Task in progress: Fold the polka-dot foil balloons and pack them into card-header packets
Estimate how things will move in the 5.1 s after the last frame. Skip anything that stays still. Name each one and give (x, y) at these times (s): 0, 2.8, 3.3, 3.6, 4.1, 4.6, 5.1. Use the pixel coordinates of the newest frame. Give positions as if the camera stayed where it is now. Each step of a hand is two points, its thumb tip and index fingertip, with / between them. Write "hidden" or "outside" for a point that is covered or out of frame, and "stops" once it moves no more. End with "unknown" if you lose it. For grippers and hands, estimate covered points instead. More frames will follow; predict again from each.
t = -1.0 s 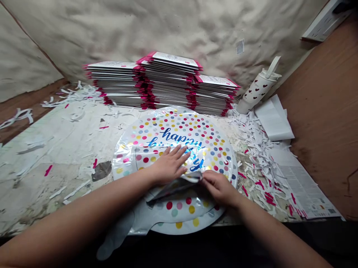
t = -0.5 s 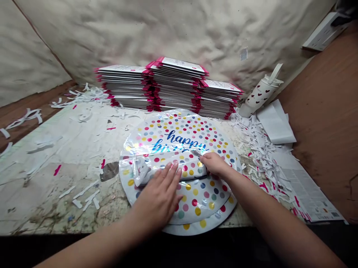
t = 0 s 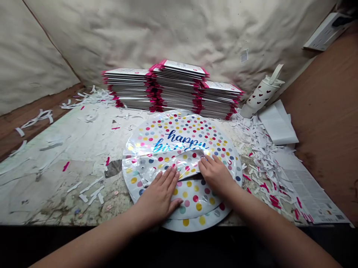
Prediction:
polka-dot happy birthday foil balloon: (171, 165) (185, 143) (187, 187) (213, 155) (224, 152) (220, 155) (224, 166)
white printed packet with pink header: (309, 194) (315, 144) (217, 161) (215, 183) (196, 192) (192, 198) (194, 204)
left hand: (182, 199)/(180, 175) (180, 142)/(177, 132) (174, 176)/(180, 174) (204, 170)/(208, 171) (186, 194)/(185, 201) (204, 173)/(203, 168) (210, 176)/(206, 176)
right hand: (202, 171)/(196, 166) (315, 185)/(324, 166) (211, 195)/(208, 146) (216, 162)/(218, 160) (229, 157)/(229, 154) (227, 158)/(226, 157) (229, 171)/(226, 166)

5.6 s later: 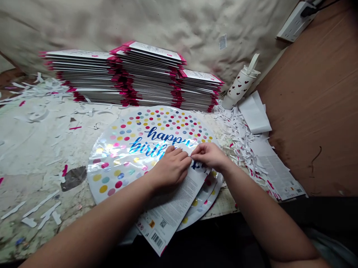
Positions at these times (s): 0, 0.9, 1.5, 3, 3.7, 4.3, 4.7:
white printed packet with pink header: (173, 201) (193, 196) (195, 205) (197, 193) (196, 184) (164, 151) (163, 162)
left hand: (187, 168)/(187, 169) (179, 176)/(178, 186) (183, 187)/(177, 211) (187, 183)/(186, 206) (185, 178)/(187, 199) (145, 177)/(157, 173) (161, 206)/(165, 191)
right hand: (192, 159)/(194, 157) (205, 149)/(202, 148) (189, 178)/(183, 180) (207, 169)/(201, 171) (215, 168)/(217, 143) (190, 170)/(180, 164) (182, 191)/(176, 187)

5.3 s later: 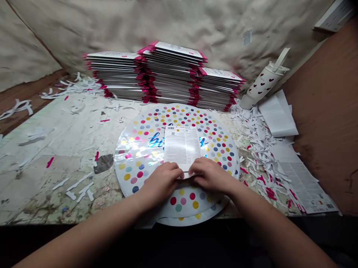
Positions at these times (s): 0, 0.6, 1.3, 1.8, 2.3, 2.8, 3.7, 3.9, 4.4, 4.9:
white printed packet with pink header: (182, 149) (182, 149) (186, 155) (189, 158) (218, 168) (234, 145) (174, 42) (174, 42) (167, 39) (165, 39)
left hand: (178, 179)/(182, 180) (160, 164)/(160, 161) (170, 165)/(175, 169) (177, 168)/(179, 170) (208, 171)/(205, 183) (211, 160)/(211, 131) (184, 54)/(182, 45) (177, 52)/(174, 39) unknown
right hand: (196, 178)/(190, 175) (197, 175)/(187, 167) (192, 189)/(185, 182) (206, 175)/(201, 177) (214, 181)/(204, 171) (261, 152)/(256, 139) (249, 156)/(247, 150) (241, 160)/(238, 153) (219, 48)/(214, 53) (196, 35)/(198, 34)

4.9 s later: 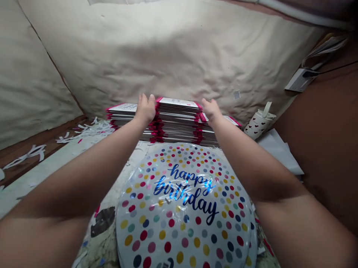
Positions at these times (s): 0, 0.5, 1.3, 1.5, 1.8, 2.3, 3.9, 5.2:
polka-dot happy birthday foil balloon: (185, 197) (186, 200) (192, 211) (192, 214) (191, 216) (185, 218) (196, 181) (192, 182)
left hand: (155, 99)/(147, 95) (144, 201)/(143, 188) outside outside outside outside unknown
right hand: (202, 100)/(203, 98) outside/(211, 248) outside outside outside (199, 256)/(199, 264) (251, 201)/(248, 206) (230, 219)/(230, 194)

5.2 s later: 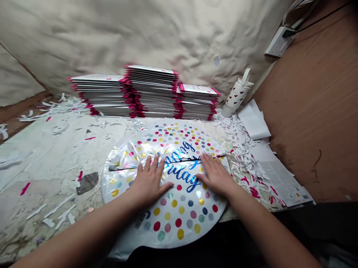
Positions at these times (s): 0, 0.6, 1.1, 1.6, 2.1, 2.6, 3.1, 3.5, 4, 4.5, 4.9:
polka-dot happy birthday foil balloon: (171, 149) (169, 149) (163, 148) (139, 149) (143, 143) (220, 85) (163, 188) (163, 182) (161, 182) (156, 169) (154, 166)
right hand: (200, 172)/(203, 155) (210, 165)/(219, 154) (206, 143)/(215, 132) (136, 177)/(116, 160) (134, 159)/(135, 160) (231, 134)/(227, 121) (187, 200)/(174, 193) (186, 197)/(176, 190) (194, 195)/(185, 194) (186, 158)/(188, 167) (179, 159)/(182, 152)

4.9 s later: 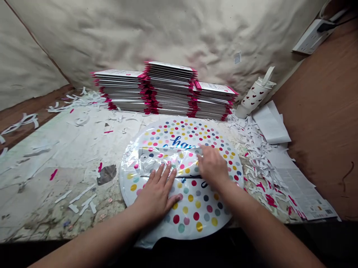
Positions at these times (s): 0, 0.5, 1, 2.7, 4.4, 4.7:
polka-dot happy birthday foil balloon: (169, 162) (172, 161) (205, 189) (199, 155) (220, 156) (219, 161)
white printed packet with pink header: (305, 194) (305, 194) (305, 194) (302, 189) (191, 198) (185, 208)
left hand: (182, 196)/(176, 171) (179, 192)/(176, 169) (188, 193)/(204, 184) (196, 153)/(191, 154) (185, 196)/(183, 202) (201, 174)/(203, 172)
right hand: (194, 158)/(196, 150) (199, 175)/(192, 171) (228, 193)/(234, 175) (291, 214)/(299, 184) (224, 155)/(224, 154) (222, 161)/(222, 160)

